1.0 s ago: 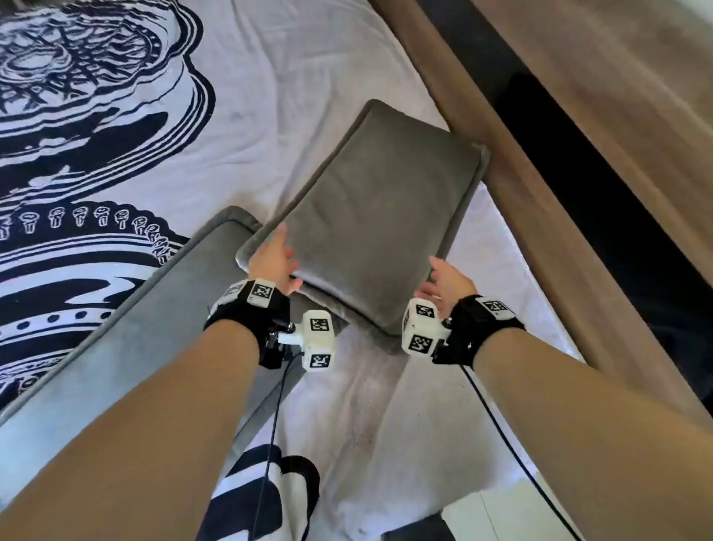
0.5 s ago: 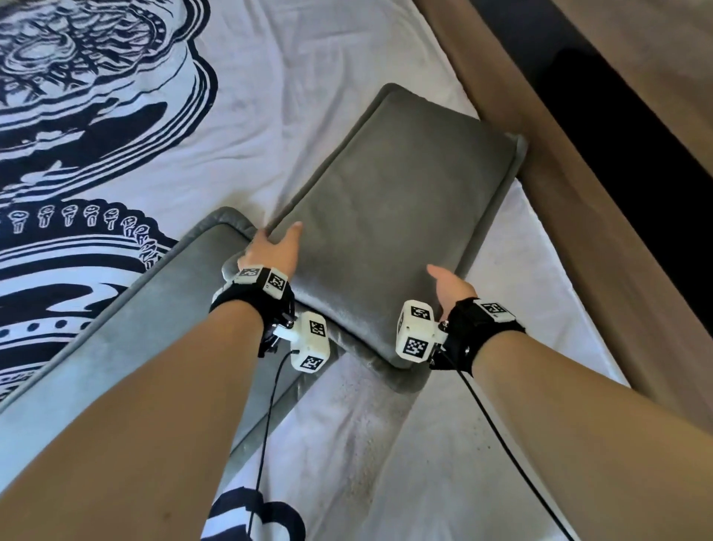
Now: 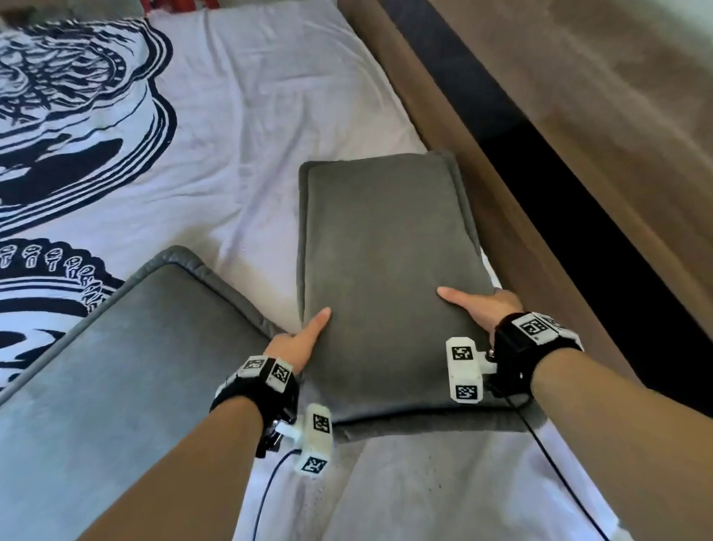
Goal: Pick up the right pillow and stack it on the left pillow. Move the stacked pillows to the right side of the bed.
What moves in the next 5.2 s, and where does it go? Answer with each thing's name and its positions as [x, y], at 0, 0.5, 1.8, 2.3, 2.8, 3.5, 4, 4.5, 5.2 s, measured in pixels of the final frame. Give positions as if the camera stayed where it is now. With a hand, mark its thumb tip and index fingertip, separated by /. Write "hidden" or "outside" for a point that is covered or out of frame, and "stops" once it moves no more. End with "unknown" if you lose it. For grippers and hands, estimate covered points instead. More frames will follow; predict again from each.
gray rectangular pillow: [392, 288] [428, 271] [425, 235] stops
gray rectangular pillow: [117, 402] [117, 402] [117, 402] [117, 402] [117, 402] [164, 439] [253, 426] [257, 421] [299, 329]
left hand: [331, 303]/[313, 347] [397, 297]/[367, 303] [322, 290]/[321, 281] [50, 412]/[59, 403] outside outside [84, 427]/[116, 438] [142, 426]/[144, 438] [198, 316]/[200, 326]
right hand: [433, 287]/[464, 295] [485, 257]/[513, 248] [444, 279]/[451, 273] [278, 315]/[288, 306] [223, 402]/[234, 401] [120, 462]/[173, 484] [230, 391]/[298, 375] [274, 428]/[312, 413] [349, 298]/[368, 283]

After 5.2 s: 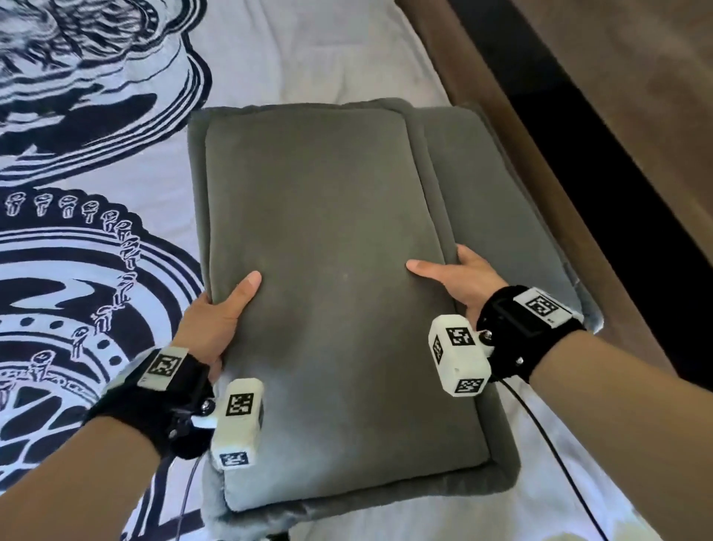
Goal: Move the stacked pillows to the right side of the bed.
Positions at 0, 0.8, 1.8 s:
gray rectangular pillow: [334, 299] [490, 232] [495, 211]
left hand: [260, 272]/[252, 285] [418, 216]/[406, 212] [448, 229]/[415, 223]
right hand: [407, 267]/[422, 255] [545, 201]/[566, 185] [555, 240]/[573, 212]

